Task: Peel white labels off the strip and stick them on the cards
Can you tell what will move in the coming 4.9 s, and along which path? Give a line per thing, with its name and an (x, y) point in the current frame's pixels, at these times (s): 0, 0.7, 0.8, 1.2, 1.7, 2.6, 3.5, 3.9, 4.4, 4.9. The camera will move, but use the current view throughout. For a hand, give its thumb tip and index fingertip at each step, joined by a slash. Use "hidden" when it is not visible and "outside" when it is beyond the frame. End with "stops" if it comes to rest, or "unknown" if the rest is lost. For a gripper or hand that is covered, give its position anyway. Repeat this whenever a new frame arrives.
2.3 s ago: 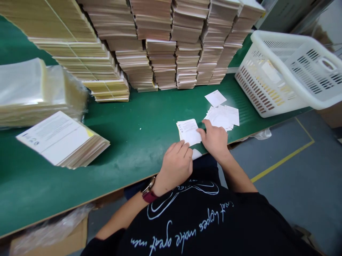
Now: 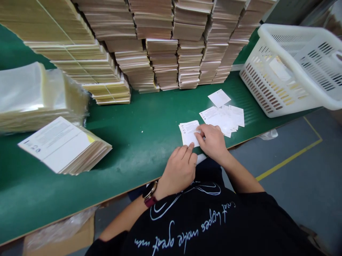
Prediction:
white label backing strip: (200, 159) (192, 163) (190, 160) (194, 161) (204, 159) (200, 160) (189, 166) (194, 166) (194, 163) (200, 161)
white printed card: (191, 134) (213, 141) (227, 120) (220, 119) (220, 119) (220, 119) hidden hidden hidden hidden
white printed card: hidden (200, 142) (200, 142) (200, 142) (200, 142) (192, 141) (222, 119) stops
white sticker label: hidden hidden hidden hidden (217, 160) (194, 145) hidden hidden hidden hidden
left hand: (193, 160)/(196, 159) (182, 157)/(186, 163) (180, 154)/(183, 162) (186, 157)/(188, 162) (192, 164)/(196, 163) (194, 164)/(195, 163) (180, 158)/(180, 171) (185, 159)/(183, 175) (188, 160)/(192, 160) (194, 165)/(193, 165)
right hand: (197, 131)/(196, 126) (227, 146)/(221, 141) (236, 134)/(232, 125) (205, 162)/(201, 156) (227, 153)/(224, 158) (198, 137)/(199, 134) (222, 136)/(223, 124) (203, 163)/(201, 157) (203, 158)/(199, 161) (208, 135)/(205, 138)

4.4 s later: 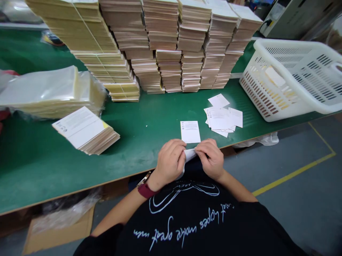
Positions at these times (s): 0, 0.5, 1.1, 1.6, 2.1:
white label backing strip: (189, 155) (195, 155) (196, 155) (184, 163) (176, 158)
white printed card: (190, 132) (190, 132) (190, 133) (192, 137) (222, 120)
left hand: (184, 152)/(188, 152) (190, 158)/(189, 158) (190, 160)/(190, 158) (179, 164)/(181, 165) (167, 148)/(171, 154)
right hand: (197, 151)/(193, 153) (204, 132)/(202, 135) (197, 135)/(197, 139) (195, 157)/(192, 146) (215, 130)/(214, 117)

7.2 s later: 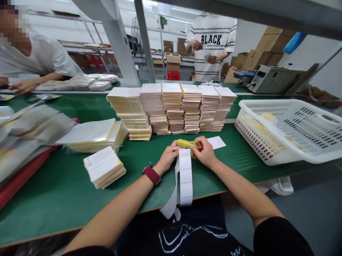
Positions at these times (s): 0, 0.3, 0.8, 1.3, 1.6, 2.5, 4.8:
white label backing strip: (185, 178) (189, 177) (193, 183) (194, 188) (193, 184) (192, 177) (119, 209)
thick stack of printed cards: (104, 167) (104, 167) (104, 167) (104, 167) (104, 167) (104, 167) (93, 174)
small bunch of printed cards: (188, 144) (192, 146) (196, 156) (202, 158) (209, 154) (226, 142) (228, 145)
left hand: (186, 151)/(186, 155) (191, 155)/(189, 161) (197, 167)/(195, 172) (194, 170)/(193, 176) (192, 165)/(191, 172) (190, 157)/(191, 163) (110, 188)/(119, 182)
right hand: (192, 146)/(194, 142) (193, 151)/(194, 144) (202, 162)/(195, 153) (203, 165)/(202, 149) (221, 142)/(222, 130) (219, 156)/(218, 150) (116, 164)/(117, 168)

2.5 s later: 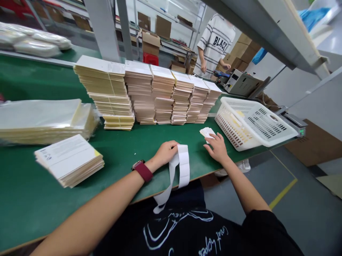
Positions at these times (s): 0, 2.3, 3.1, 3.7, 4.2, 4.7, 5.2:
white label backing strip: (182, 165) (109, 202) (130, 198) (145, 190) (145, 187) (104, 194) (117, 193)
thick stack of printed cards: (69, 161) (56, 169) (121, 165) (138, 158) (139, 156) (136, 163) (141, 161)
left hand: (179, 146)/(180, 152) (93, 180)/(104, 173) (112, 189)/(123, 184) (132, 177)/(141, 175) (129, 181)/(135, 178) (100, 168)/(99, 171) (116, 173)/(109, 184)
right hand: (204, 145)/(203, 140) (92, 155)/(93, 161) (140, 162)/(147, 165) (188, 110)/(190, 116) (262, 83)/(271, 74) (166, 151)/(168, 134) (163, 153)/(164, 144)

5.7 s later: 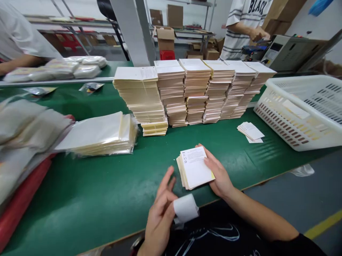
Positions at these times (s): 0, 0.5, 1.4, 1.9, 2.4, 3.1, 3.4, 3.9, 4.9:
white label backing strip: (185, 209) (197, 201) (215, 228) (220, 245) outside (210, 224) (208, 195) (206, 192) (203, 193)
white sticker label: hidden hidden hidden hidden hidden hidden (231, 193) (204, 169) (206, 175)
left hand: (176, 199)/(179, 207) (185, 199)/(191, 201) (201, 226)/(205, 224) unknown
right hand: (205, 157)/(200, 145) (225, 239)/(205, 200) (227, 229)/(222, 226) unknown

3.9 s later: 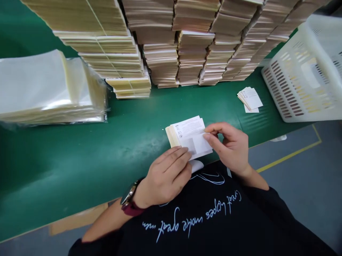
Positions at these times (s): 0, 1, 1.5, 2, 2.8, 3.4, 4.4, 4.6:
white label backing strip: (196, 166) (194, 167) (195, 172) (178, 171) (189, 173) (199, 175) (221, 199) (219, 192)
white printed card: (193, 138) (193, 138) (198, 138) (227, 118) (219, 123) stops
white sticker label: (197, 145) (197, 150) (200, 147) (227, 125) hidden hidden hidden hidden
left hand: (189, 170)/(193, 168) (184, 170)/(190, 168) (187, 177)/(192, 173) (204, 186)/(199, 170) (214, 192)/(207, 177) (241, 210)/(238, 179) (217, 204)/(212, 206) (220, 195)/(209, 197)
right hand: (206, 135)/(205, 135) (198, 139)/(206, 134) (201, 139)/(205, 136) (227, 123)/(228, 120) (223, 167)/(221, 160) (228, 166)/(226, 161) (228, 195)/(226, 191) (225, 188)/(221, 178)

